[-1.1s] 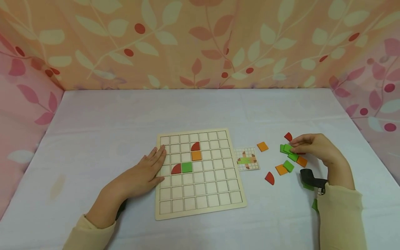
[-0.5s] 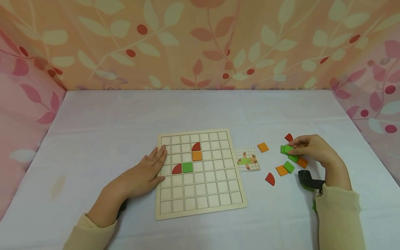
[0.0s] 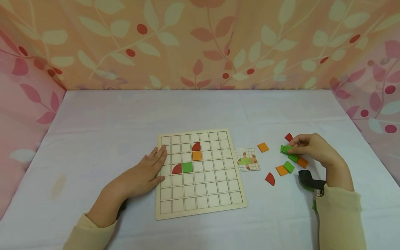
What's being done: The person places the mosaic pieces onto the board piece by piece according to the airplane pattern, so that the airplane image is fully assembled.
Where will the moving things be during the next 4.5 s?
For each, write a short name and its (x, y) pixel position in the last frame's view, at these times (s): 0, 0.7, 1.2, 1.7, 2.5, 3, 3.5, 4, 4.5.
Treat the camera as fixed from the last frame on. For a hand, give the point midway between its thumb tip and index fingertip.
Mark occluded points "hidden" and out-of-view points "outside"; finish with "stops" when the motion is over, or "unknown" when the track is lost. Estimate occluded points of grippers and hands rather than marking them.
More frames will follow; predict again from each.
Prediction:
green square tile: (287, 149) (283, 147) (272, 146) (256, 147) (223, 155) (202, 164) stops
right hand: (289, 148) (284, 146) (274, 144) (258, 146) (223, 155) (202, 164) (196, 166) (200, 166) (201, 165)

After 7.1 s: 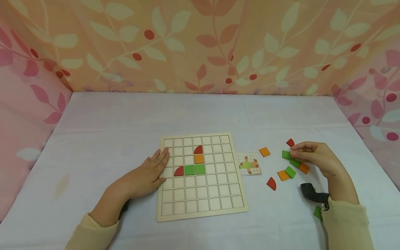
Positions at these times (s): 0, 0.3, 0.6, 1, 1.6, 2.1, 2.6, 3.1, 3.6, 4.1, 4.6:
green square tile: (286, 155) (286, 155) (286, 155) (287, 155) (286, 154) (283, 154) (280, 154) (257, 156) (235, 158) (216, 165) (210, 167)
right hand: (292, 152) (292, 152) (290, 154) (289, 156) (290, 153) (287, 152) (283, 152) (259, 155) (236, 157) (217, 164) (211, 166)

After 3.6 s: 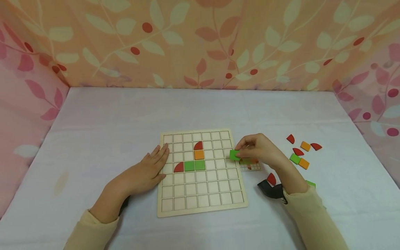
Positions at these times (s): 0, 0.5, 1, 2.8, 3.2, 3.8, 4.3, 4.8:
green square tile: (235, 155) (216, 162) (210, 163) stops
right hand: (236, 154) (217, 161) (211, 163) (262, 148) (270, 146) (266, 147) (265, 149) (266, 150)

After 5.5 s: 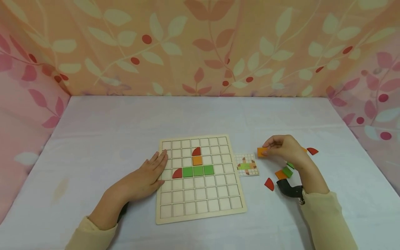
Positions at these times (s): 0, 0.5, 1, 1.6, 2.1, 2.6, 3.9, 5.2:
orange square tile: (262, 152) (250, 154) (235, 160) (221, 168) stops
right hand: (264, 151) (251, 154) (236, 159) (222, 166) (221, 167) (221, 167) (269, 150) (306, 150)

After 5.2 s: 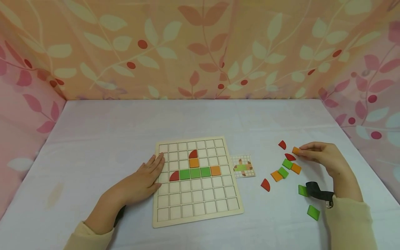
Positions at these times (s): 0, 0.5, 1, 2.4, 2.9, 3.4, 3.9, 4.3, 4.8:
orange square tile: (297, 151) (297, 151) (297, 152) (282, 148) (272, 148) (258, 151) (246, 153) (239, 158) (230, 164)
right hand: (300, 150) (301, 151) (300, 152) (286, 146) (275, 145) (260, 149) (247, 153) (240, 156) (231, 164)

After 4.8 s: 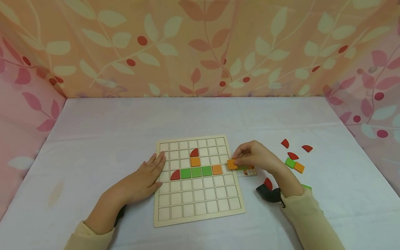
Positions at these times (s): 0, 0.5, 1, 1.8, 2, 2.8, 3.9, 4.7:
right hand: (233, 163) (229, 166) (228, 167) (230, 167) (231, 166) (274, 139) (285, 141) (283, 144)

